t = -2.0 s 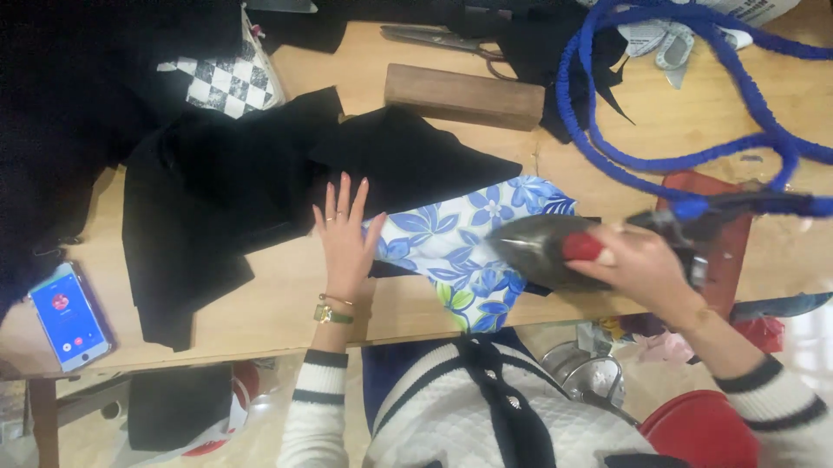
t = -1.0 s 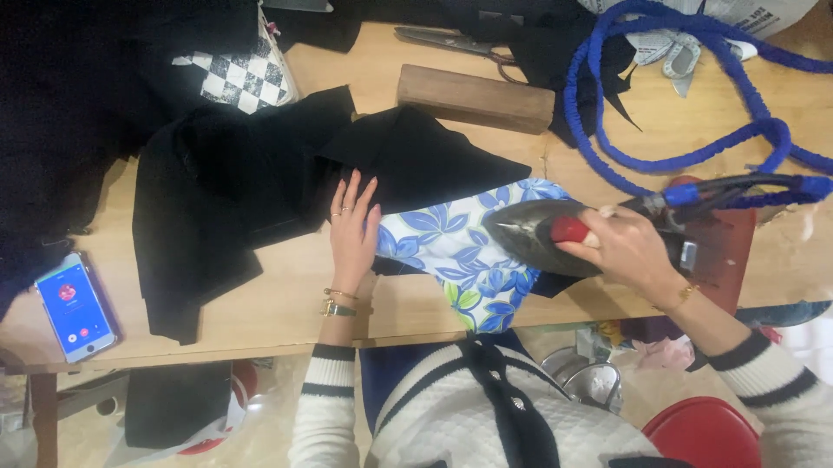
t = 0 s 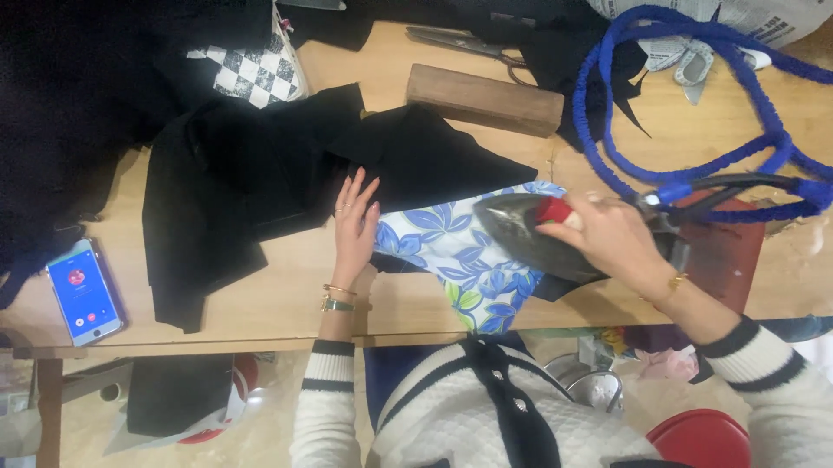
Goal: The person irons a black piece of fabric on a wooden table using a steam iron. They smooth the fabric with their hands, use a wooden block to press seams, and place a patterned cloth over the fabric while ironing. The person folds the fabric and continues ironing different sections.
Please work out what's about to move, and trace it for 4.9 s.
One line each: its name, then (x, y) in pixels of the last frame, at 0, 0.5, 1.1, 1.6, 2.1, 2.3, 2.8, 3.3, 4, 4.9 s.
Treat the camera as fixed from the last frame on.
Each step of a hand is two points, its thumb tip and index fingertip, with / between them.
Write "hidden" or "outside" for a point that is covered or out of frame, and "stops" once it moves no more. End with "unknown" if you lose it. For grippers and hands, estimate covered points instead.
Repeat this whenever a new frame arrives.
steam iron with red handle: (566, 231) (535, 248) (544, 232) (549, 245) (574, 209) (537, 227) (654, 257) (734, 270) stops
blue and white floral cloth: (469, 250) (469, 250) (469, 250) (469, 250) (469, 250) (469, 250) (469, 250) (501, 243) (546, 261) (608, 152)
black fabric panel: (429, 164) (429, 164) (429, 164) (429, 164) (429, 164) (429, 164) (429, 164) (429, 164) (429, 164) (450, 206)
left hand: (376, 204)/(380, 180) (378, 204)/(381, 181) (376, 205)/(379, 181) (376, 204)/(380, 181) (376, 204)/(379, 180) (377, 204)/(380, 181) (376, 205)/(379, 183) (407, 218)/(407, 221) (515, 299)/(517, 286) (348, 163)/(339, 166)
right hand: (541, 230)/(565, 205) (508, 275)/(530, 246) (522, 249)/(545, 225) (527, 286)/(541, 250) (552, 223)/(576, 196) (514, 249)/(534, 228) (626, 266)/(650, 247) (726, 251)/(749, 245) (595, 216)/(588, 220) (532, 191)/(525, 187)

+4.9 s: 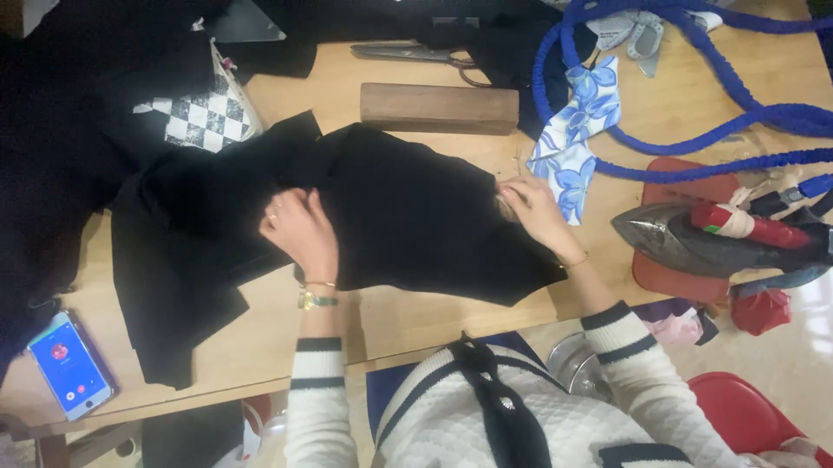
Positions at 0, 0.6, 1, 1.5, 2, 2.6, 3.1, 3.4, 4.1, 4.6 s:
black fabric panel: (423, 218) (402, 221) (399, 216) (399, 216) (399, 216) (411, 215) (411, 257) (434, 254) (423, 205) outside
left hand: (314, 193)/(305, 197) (376, 210)/(352, 185) (457, 248)/(443, 208) (392, 260)/(369, 223) (351, 296)/(317, 267) (313, 279)/(322, 260) (361, 339)/(363, 312) (337, 316)/(341, 313) (338, 316)/(346, 306) outside
right hand: (502, 190)/(495, 188) (464, 171)/(472, 166) (497, 164)/(489, 148) (511, 210)/(503, 191) (447, 305)/(451, 268) (457, 288)/(468, 263) (474, 289)/(455, 250) (520, 235)/(523, 220) (455, 143)/(437, 129) outside

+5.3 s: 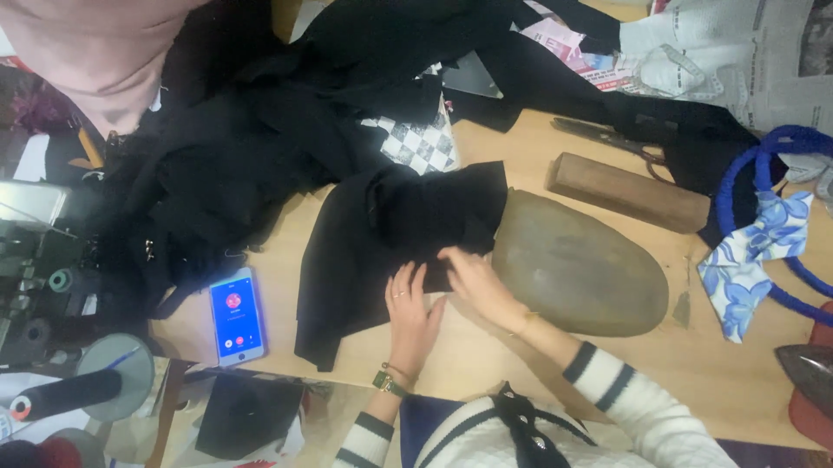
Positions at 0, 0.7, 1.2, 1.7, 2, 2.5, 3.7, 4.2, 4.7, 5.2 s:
black fabric panel with stitched hem: (393, 244) (505, 271) (540, 288) (544, 295) (546, 290) (540, 290) (540, 291) (538, 291) (537, 290) (544, 295)
left hand: (445, 298)/(425, 266) (504, 320)/(484, 314) (556, 329)/(525, 284) (476, 319)/(493, 295) (519, 315)/(513, 271) (508, 247)/(512, 240) (539, 267)/(535, 246) (523, 225)/(522, 230) (513, 257)/(503, 230) (495, 263)/(501, 257)
right hand: (452, 273)/(438, 256) (691, 266)/(718, 239) (676, 293)/(718, 275) (705, 314)/(720, 314) (710, 306)/(755, 295) (699, 308)/(709, 283) (727, 291)/(726, 291) (725, 296)/(724, 295) (721, 292)/(720, 291) (730, 310)/(737, 301)

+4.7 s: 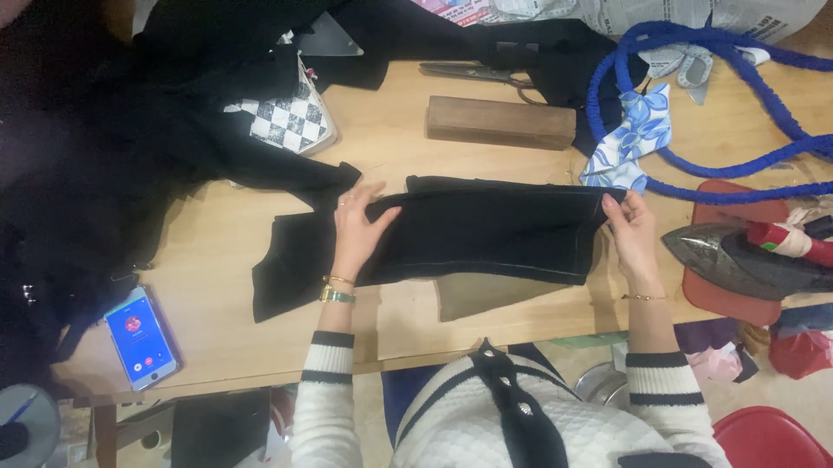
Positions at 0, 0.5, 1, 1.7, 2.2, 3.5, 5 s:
black fabric panel with stitched hem: (436, 237) (433, 239) (433, 240) (435, 243) (477, 122) (432, 199) (425, 208)
left hand: (398, 210)/(384, 186) (380, 219)/(383, 213) (375, 231)/(379, 224) (365, 236)/(368, 228) (319, 121)/(322, 107) (423, 270)/(425, 262) (412, 263)/(411, 259)
right hand: (606, 197)/(606, 197) (603, 211)/(609, 201) (605, 223)/(609, 212) (603, 232)/(604, 222) (693, 62)/(701, 56) (604, 237)/(611, 223) (674, 242)/(711, 215)

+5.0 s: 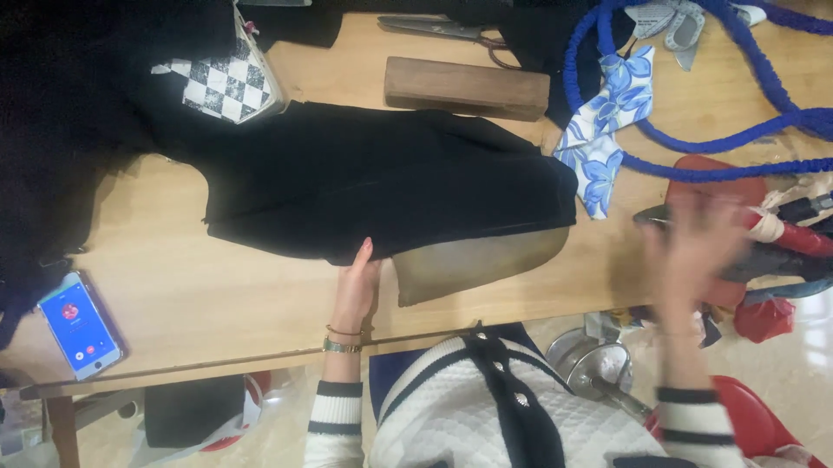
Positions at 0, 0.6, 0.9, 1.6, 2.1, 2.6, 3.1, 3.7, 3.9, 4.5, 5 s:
steam iron with red handle: (739, 242) (710, 256) (593, 273) (530, 257) (543, 255) (471, 251) (572, 251) (522, 245) (601, 242) (724, 255) (728, 241)
left hand: (368, 244)/(371, 236) (334, 232)/(352, 212) (328, 235)/(351, 212) (332, 231)/(353, 212) (334, 233)/(358, 214) (330, 234)/(353, 213) (331, 233)/(350, 212) (324, 228)/(342, 208) (326, 231)/(350, 207) stops
right hand: (644, 221)/(684, 194) (722, 256)/(746, 252) (600, 263)/(618, 242) (508, 259)/(536, 232) (524, 261)/(548, 216) (449, 258)/(458, 215) (554, 258)/(573, 215) (488, 256)/(502, 211) (576, 251)/(598, 211) (705, 244)/(742, 227) (718, 229)/(756, 213)

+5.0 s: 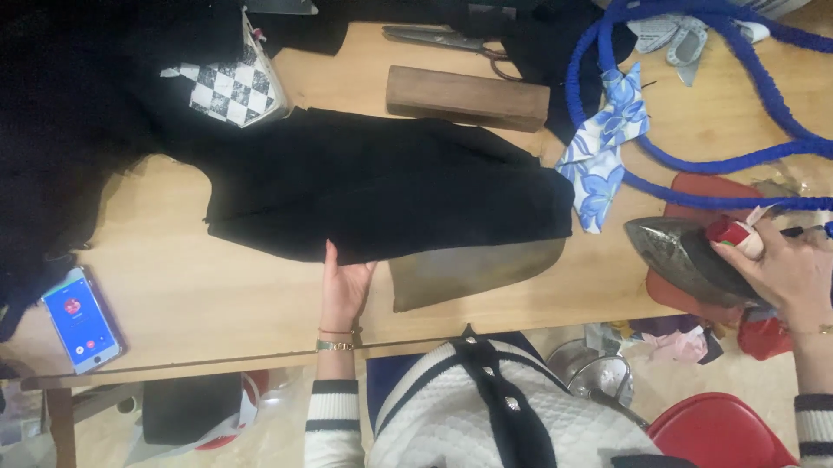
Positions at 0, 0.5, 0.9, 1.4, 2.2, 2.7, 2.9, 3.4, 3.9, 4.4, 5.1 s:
black fabric panel with stitched hem: (384, 186) (380, 187) (389, 205) (385, 217) (393, 215) (403, 203) (400, 88) (390, 208) (382, 227) (374, 227) (374, 227)
left hand: (327, 237)/(353, 216) (304, 239)/(323, 222) (276, 258)/(283, 245) (366, 223)/(350, 191) (356, 240)/(365, 209) (274, 167)/(289, 136) (171, 48)/outside (305, 299)/(321, 292) (298, 332)/(314, 314) (471, 279)/(468, 246) (502, 271)/(492, 237)
right hand: (717, 245)/(756, 231) (562, 202)/(568, 201) (594, 216)/(606, 208) (569, 211)/(573, 187) (524, 285)/(517, 284) (577, 153)/(573, 151) unknown

